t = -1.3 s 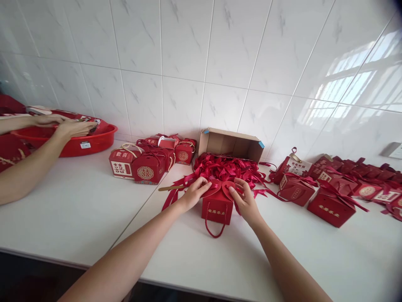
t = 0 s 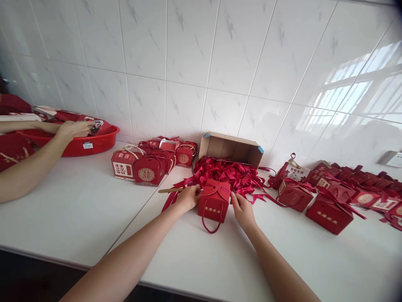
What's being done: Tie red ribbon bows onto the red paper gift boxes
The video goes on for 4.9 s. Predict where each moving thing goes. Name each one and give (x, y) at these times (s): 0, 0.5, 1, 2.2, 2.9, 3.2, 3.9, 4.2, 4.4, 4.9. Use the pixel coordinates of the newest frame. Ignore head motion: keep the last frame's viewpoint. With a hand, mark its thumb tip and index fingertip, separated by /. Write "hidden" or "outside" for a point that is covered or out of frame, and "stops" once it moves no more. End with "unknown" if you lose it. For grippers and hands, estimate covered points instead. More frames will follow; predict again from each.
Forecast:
left hand: (202, 195)/(200, 197) (201, 186)/(198, 191) (200, 192)/(197, 195) (202, 198)/(196, 197) (202, 195)/(196, 196) (203, 189)/(197, 193) (204, 189)/(198, 193) (203, 195)/(197, 197) (202, 193)/(198, 196) (203, 191)/(198, 196)

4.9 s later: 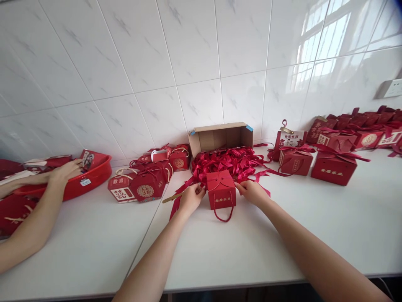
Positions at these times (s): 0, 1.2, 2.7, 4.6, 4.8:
left hand: (203, 190)/(201, 195) (207, 198)/(207, 199) (203, 185)/(201, 191) unknown
right hand: (235, 183)/(243, 196) (233, 179)/(241, 192) (240, 192)/(243, 191) stops

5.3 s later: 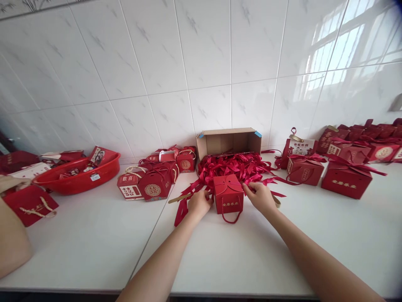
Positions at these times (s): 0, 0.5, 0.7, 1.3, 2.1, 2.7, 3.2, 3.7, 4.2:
left hand: (209, 201)/(210, 202) (210, 188)/(206, 195) (210, 188)/(207, 195) (213, 203)/(213, 204) (212, 188)/(208, 197) (215, 203)/(217, 203) (210, 197)/(210, 200) (205, 186)/(199, 197) unknown
right hand: (244, 185)/(255, 194) (247, 200)/(249, 204) (247, 200)/(249, 205) (245, 184)/(253, 195) (247, 201)/(249, 206) (244, 184)/(253, 195) (245, 190)/(252, 198) (252, 187)/(255, 198) (251, 185)/(259, 198)

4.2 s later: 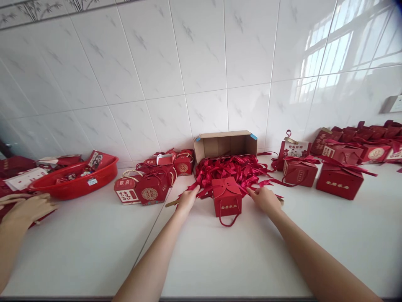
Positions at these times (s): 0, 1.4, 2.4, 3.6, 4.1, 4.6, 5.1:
right hand: (247, 187)/(255, 201) (243, 199)/(243, 204) (243, 194)/(246, 202) (242, 193)/(243, 201) (240, 201)/(241, 207) (242, 195)/(245, 203) (242, 193)/(247, 201)

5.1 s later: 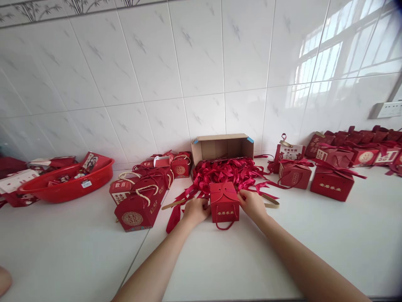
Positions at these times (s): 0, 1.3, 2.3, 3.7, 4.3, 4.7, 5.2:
left hand: (208, 208)/(206, 212) (207, 208)/(206, 211) (205, 197)/(201, 205) (204, 196)/(198, 204) (205, 206)/(205, 210) (207, 210)/(207, 212) (205, 196)/(200, 204)
right hand: (239, 196)/(243, 203) (239, 198)/(242, 206) (238, 204)/(238, 210) (238, 205)/(238, 210) (238, 198)/(240, 207) (238, 194)/(241, 204) (239, 204)/(237, 208)

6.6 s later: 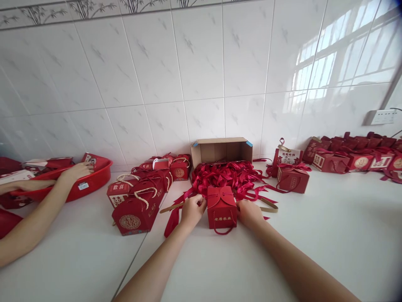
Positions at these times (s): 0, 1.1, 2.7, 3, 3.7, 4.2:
red paper gift box with cord handle: (222, 208) (222, 208) (218, 209) (217, 207) (215, 201) (218, 206)
red satin ribbon: hidden hidden (233, 196) (233, 192) (221, 157) (224, 157)
left hand: (204, 199)/(199, 207) (205, 203)/(202, 211) (203, 195)/(198, 215) (196, 185)/(204, 188) (203, 143)/(209, 144) (205, 139)/(211, 142)
right hand: (237, 209)/(237, 213) (238, 207)/(238, 212) (236, 188)/(232, 206) (238, 184)/(239, 206) (219, 146)/(218, 149) (224, 139)/(222, 146)

